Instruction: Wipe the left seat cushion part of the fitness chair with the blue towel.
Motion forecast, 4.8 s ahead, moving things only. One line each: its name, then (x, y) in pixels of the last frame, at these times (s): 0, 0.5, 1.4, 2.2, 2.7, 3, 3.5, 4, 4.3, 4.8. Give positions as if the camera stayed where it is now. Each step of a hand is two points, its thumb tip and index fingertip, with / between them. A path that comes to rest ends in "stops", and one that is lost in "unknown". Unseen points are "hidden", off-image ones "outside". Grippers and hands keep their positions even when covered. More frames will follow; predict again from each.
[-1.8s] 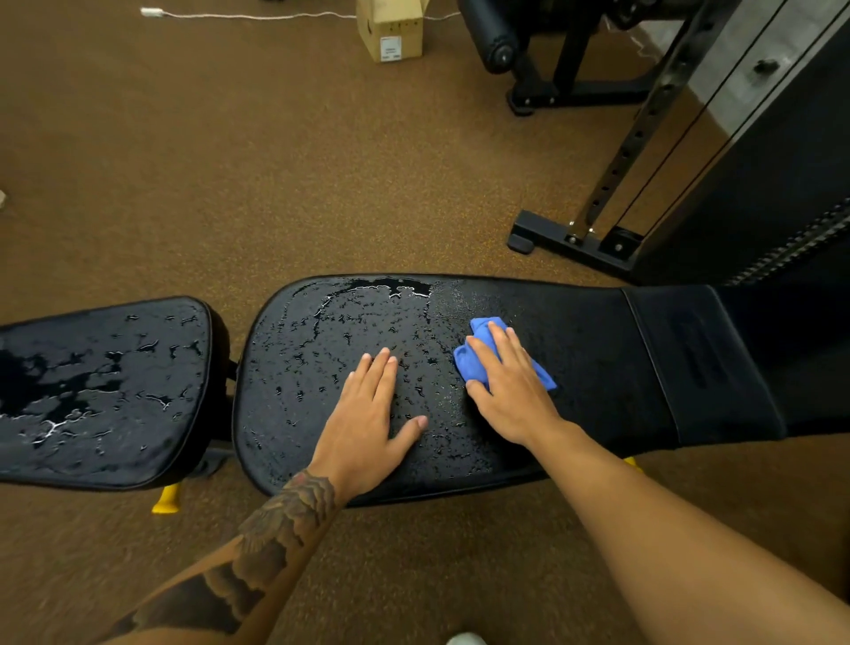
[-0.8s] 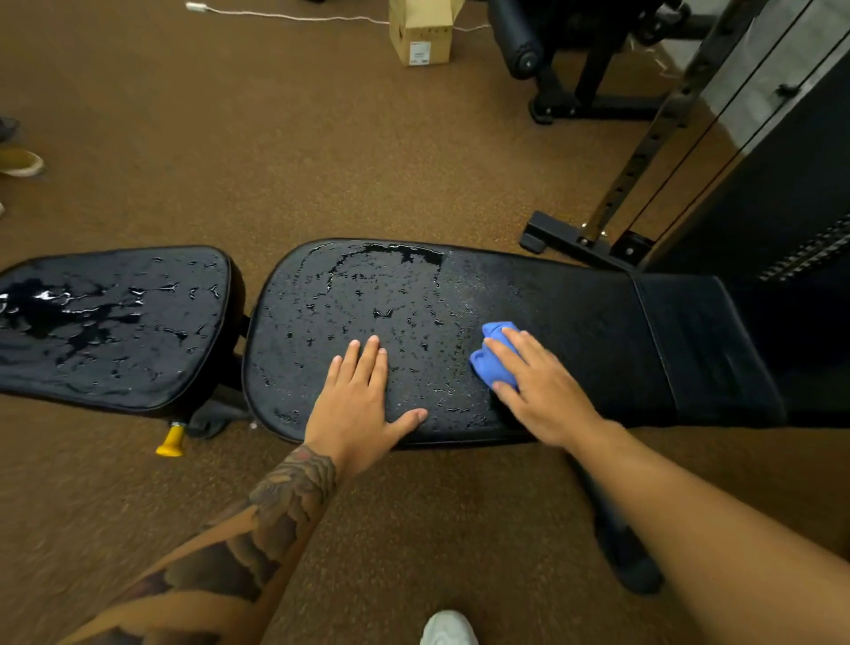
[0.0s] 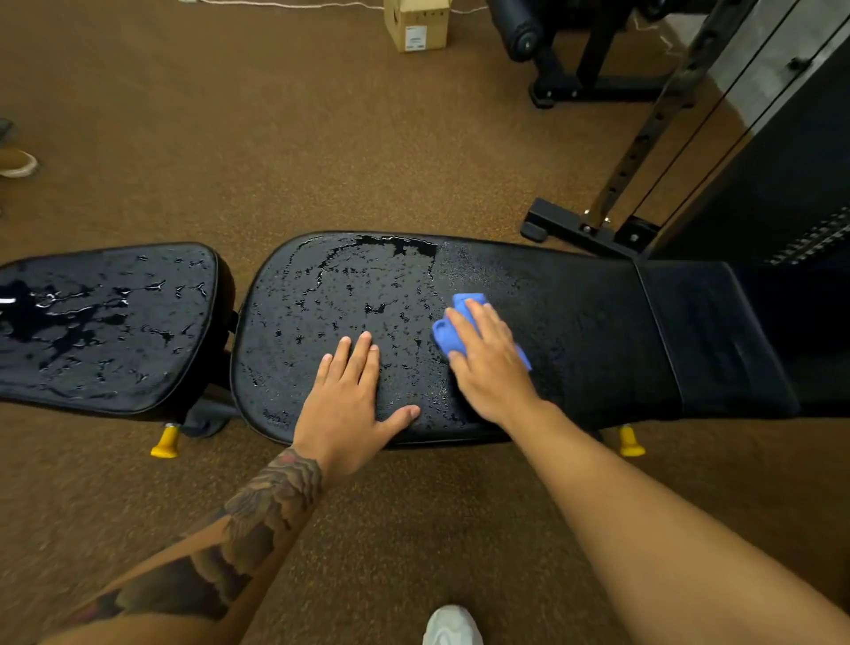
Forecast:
blue towel: (469, 330) (486, 316) (464, 364) (451, 265) (452, 251) (409, 296) (377, 279) (386, 336) (441, 342) (388, 398)
left hand: (415, 405)/(372, 343) (412, 401)/(372, 339) (412, 400)/(373, 340) (410, 383)/(369, 322) (409, 382)/(368, 319) (375, 402)/(341, 340) (346, 414)/(316, 359) (346, 415)/(317, 360) (347, 414)/(317, 356) (346, 418)/(318, 365)
right hand: (455, 349)/(453, 310) (487, 335)/(481, 305) (480, 390)/(449, 362) (457, 284)/(448, 260) (459, 268)/(451, 246) (426, 318)/(402, 292) (394, 301)/(372, 273) (395, 365)/(371, 332) (455, 367)/(435, 340) (400, 428)/(367, 396)

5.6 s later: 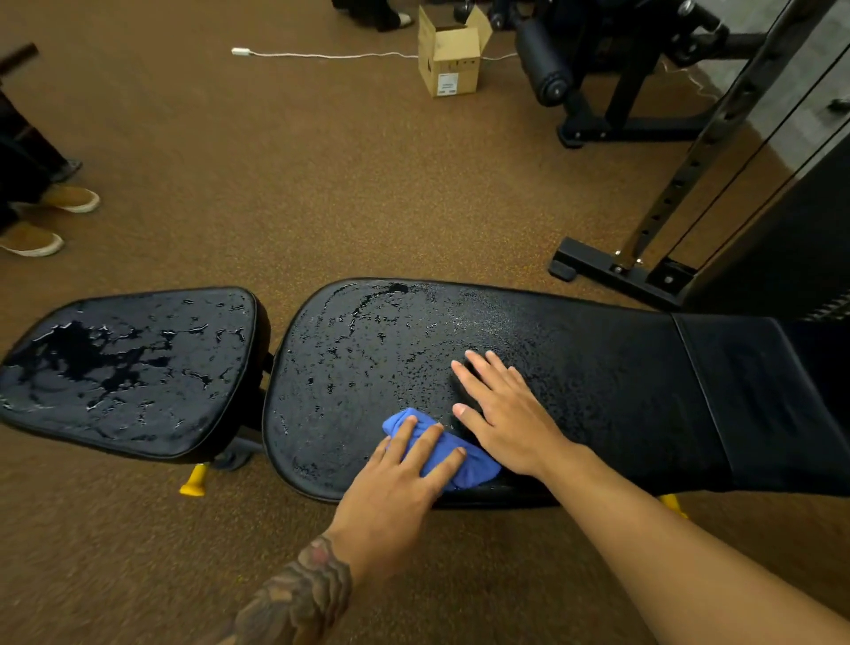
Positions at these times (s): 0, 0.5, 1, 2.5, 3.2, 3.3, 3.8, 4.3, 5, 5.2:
blue towel: (438, 450) (415, 356) (370, 292) (349, 379) (394, 448) (408, 425) (371, 452) (328, 375) (310, 360) (384, 404)
left hand: (424, 507)/(450, 454) (417, 382)/(436, 348) (363, 319)/(373, 291) (346, 428)/(358, 387) (412, 498)/(407, 452) (431, 454)/(425, 420) (393, 493)/(389, 452) (345, 402)/(337, 376) (327, 386)/(320, 360) (400, 446)/(403, 405)

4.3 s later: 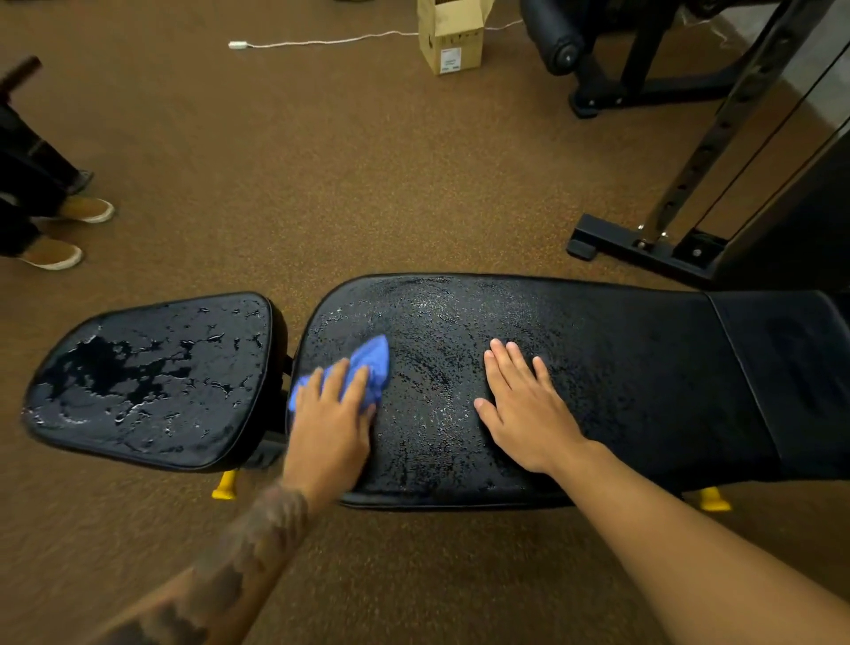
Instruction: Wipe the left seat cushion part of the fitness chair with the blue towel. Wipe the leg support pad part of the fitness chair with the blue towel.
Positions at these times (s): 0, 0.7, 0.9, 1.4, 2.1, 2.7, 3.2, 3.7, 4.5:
blue towel: (348, 378) (329, 363) (407, 405) (321, 405) (383, 458) (340, 328) (359, 385) (339, 386) (197, 413)
left hand: (367, 405)/(357, 378) (348, 390)/(339, 362) (425, 448)/(426, 406) (333, 440)/(328, 407) (407, 504)/(409, 455) (357, 348)/(351, 323) (370, 421)/(363, 361) (248, 428)/(243, 358) (85, 447)/(83, 371)
right hand: (477, 394)/(490, 345) (477, 393)/(489, 344) (477, 396)/(489, 346) (476, 396)/(488, 346) (478, 394)/(488, 346) (480, 393)/(488, 345) (396, 415)/(400, 354) (342, 419)/(327, 378) (195, 439)/(190, 393)

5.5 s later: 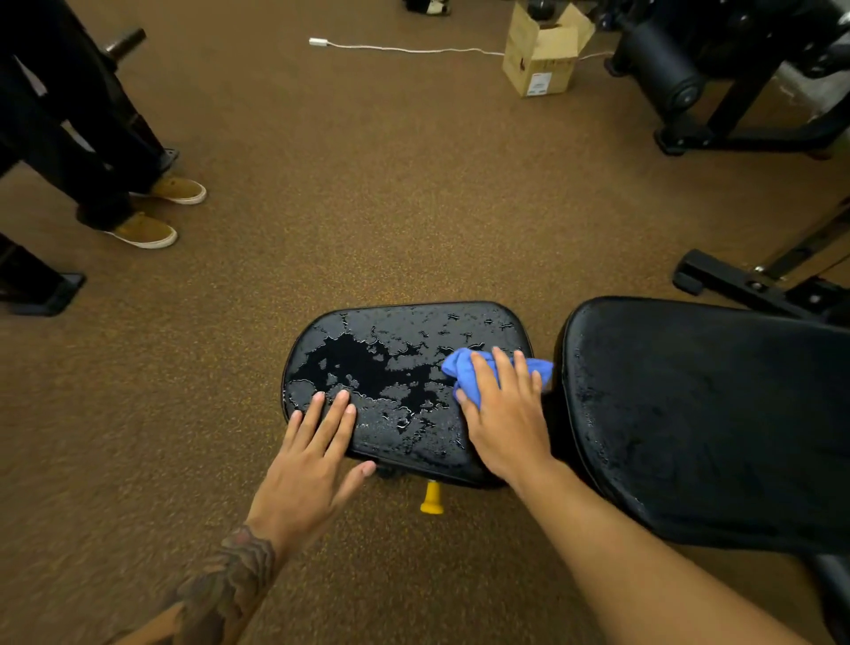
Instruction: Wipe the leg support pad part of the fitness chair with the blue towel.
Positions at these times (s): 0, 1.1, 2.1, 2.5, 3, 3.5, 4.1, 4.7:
blue towel: (491, 374) (504, 408) (460, 405) (438, 315) (449, 321) (494, 365) (433, 417) (448, 354)
left hand: (370, 462)/(350, 409) (371, 454)/(349, 404) (370, 454)/(352, 404) (370, 455)/(353, 407) (370, 452)/(352, 405) (373, 452)/(353, 406) (313, 390)/(267, 333) (322, 417)/(304, 337)
right hand: (462, 392)/(477, 361) (504, 431)/(497, 397) (465, 438)/(444, 399) (428, 338)/(422, 311) (428, 340)/(428, 307) (479, 381)/(481, 346) (424, 447)/(412, 400) (425, 375)/(429, 341)

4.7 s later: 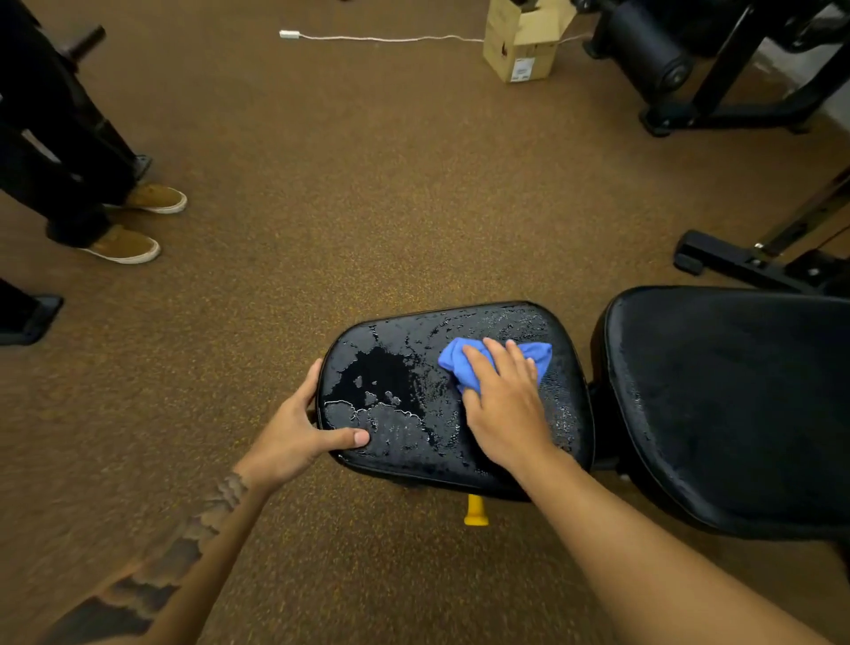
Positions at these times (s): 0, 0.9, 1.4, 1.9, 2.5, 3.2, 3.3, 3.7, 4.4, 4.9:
blue towel: (493, 362) (434, 434) (430, 408) (437, 404) (426, 356) (408, 392) (446, 391) (385, 392) (427, 409) (428, 399)
left hand: (370, 443)/(335, 355) (365, 441)/(330, 360) (367, 442)/(330, 361) (367, 441)/(330, 361) (364, 441)/(331, 362) (364, 442)/(327, 363) (363, 440)/(325, 363) (366, 441)/(325, 364) (368, 434)/(341, 357) (456, 429)/(459, 385)
right hand: (471, 386)/(468, 349) (430, 482)/(411, 432) (428, 443)/(412, 400) (430, 440)/(419, 401) (424, 388)/(408, 356) (417, 421)/(388, 392) (455, 419)/(428, 394) (389, 426)/(369, 398) (510, 459)/(538, 393) (536, 421)/(596, 386)

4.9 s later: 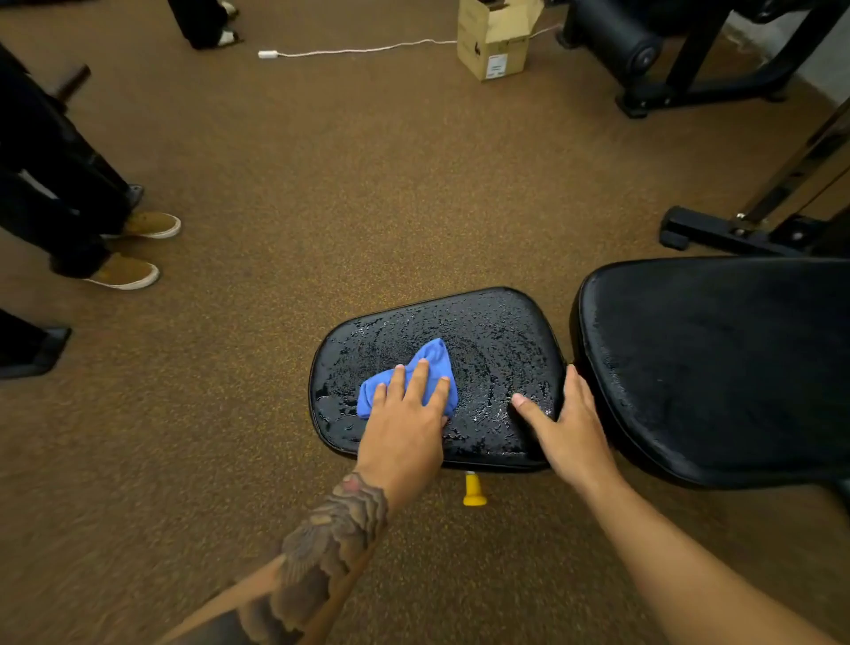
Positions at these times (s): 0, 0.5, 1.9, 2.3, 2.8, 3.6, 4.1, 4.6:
blue towel: (412, 384) (361, 353) (362, 367) (349, 317) (394, 337) (348, 379) (368, 376) (502, 361)
left hand: (440, 410)/(441, 369) (383, 376)/(380, 342) (383, 397)/(382, 371) (370, 324)/(367, 312) (410, 368)/(415, 344) (365, 408)/(367, 381) (390, 399)/(390, 375) (520, 400)/(523, 374)
right hand: (515, 396)/(572, 359) (510, 403)/(571, 360) (511, 404)/(572, 359) (509, 404)/(571, 361) (509, 404)/(571, 360) (509, 403)/(571, 362) (509, 404)/(571, 361) (545, 382)/(569, 363)

